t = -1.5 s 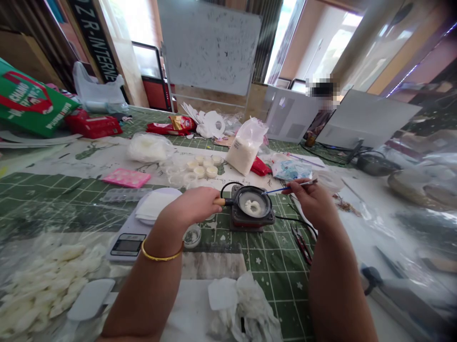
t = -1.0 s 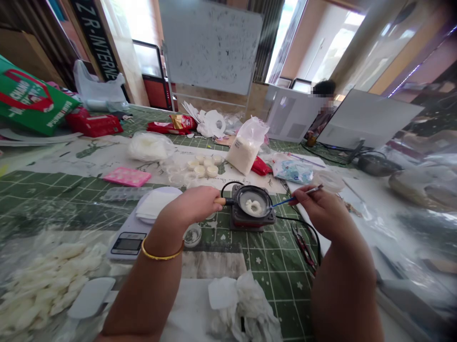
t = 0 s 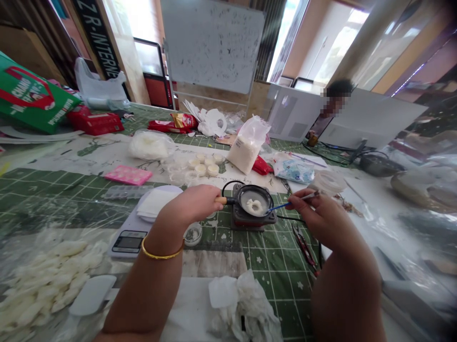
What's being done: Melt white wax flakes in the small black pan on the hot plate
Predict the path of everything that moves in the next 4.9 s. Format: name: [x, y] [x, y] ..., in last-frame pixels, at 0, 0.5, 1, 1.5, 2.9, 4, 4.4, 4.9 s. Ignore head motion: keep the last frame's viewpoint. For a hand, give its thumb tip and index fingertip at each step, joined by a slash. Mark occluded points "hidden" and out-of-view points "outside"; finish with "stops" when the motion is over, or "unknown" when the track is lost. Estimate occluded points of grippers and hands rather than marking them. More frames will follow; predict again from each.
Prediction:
thin blue stirring tool: [291, 202] [291, 200] [293, 199] [270, 208] [276, 187] [274, 201] [268, 202] [270, 205]
right hand: [293, 199]/[288, 207] [293, 196]/[288, 204] [297, 197]/[293, 203] [275, 206]/[268, 204] [278, 187]/[274, 187] [276, 199]/[270, 200] [274, 203]/[268, 202] [274, 203]/[268, 202]

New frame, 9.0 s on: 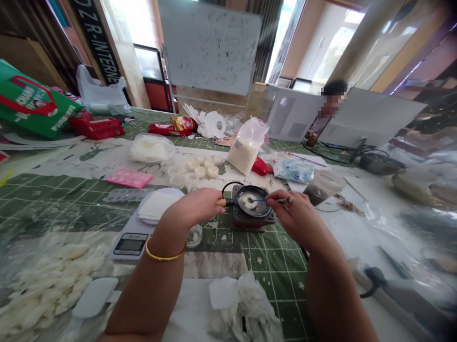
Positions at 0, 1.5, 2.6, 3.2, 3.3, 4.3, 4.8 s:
thin blue stirring tool: [268, 199] [274, 204] [274, 204] [273, 203] [266, 208] [267, 199] [267, 207]
left hand: [225, 210]/[215, 211] [224, 210]/[215, 211] [223, 210]/[215, 211] [224, 210]/[216, 211] [223, 210]/[215, 211] [224, 210]/[215, 211] [278, 314]/[268, 300]

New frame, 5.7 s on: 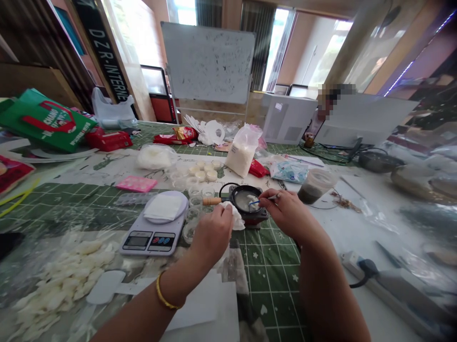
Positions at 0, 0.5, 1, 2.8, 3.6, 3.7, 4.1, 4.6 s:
crumpled white tissue: [230, 223] [236, 236] [234, 238] [233, 293] stops
left hand: [231, 217]/[230, 209] [233, 216]/[232, 207] [232, 222]/[237, 213] [222, 253]/[225, 237] [219, 208]/[209, 213] stops

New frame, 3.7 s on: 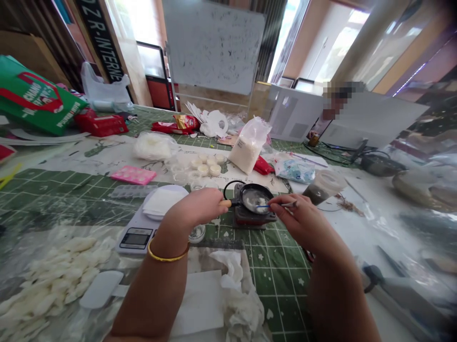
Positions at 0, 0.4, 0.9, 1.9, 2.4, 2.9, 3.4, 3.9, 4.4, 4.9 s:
thin blue stirring tool: [272, 205] [269, 203] [280, 197] [275, 198] [273, 199] [272, 198] [272, 199] [269, 201] [269, 197] [268, 204]
right hand: [271, 203]/[266, 203] [273, 202]/[267, 203] [280, 197]/[274, 199] [278, 197]/[271, 198] [275, 200]/[268, 201] [274, 200]/[268, 200] [272, 199]/[265, 199] [271, 201]/[265, 200] [272, 198]/[267, 198] [270, 202]/[264, 202]

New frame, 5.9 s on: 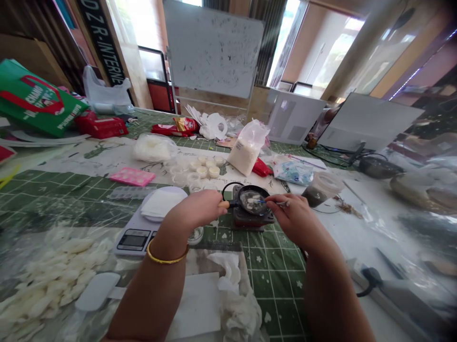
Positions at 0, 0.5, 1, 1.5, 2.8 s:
thin blue stirring tool: [270, 202] [263, 205] [273, 210] [273, 196] [297, 202]
right hand: [270, 206]/[263, 206] [270, 205]/[262, 204] [270, 207]/[264, 207] [275, 194]/[268, 197] [301, 202]/[296, 200]

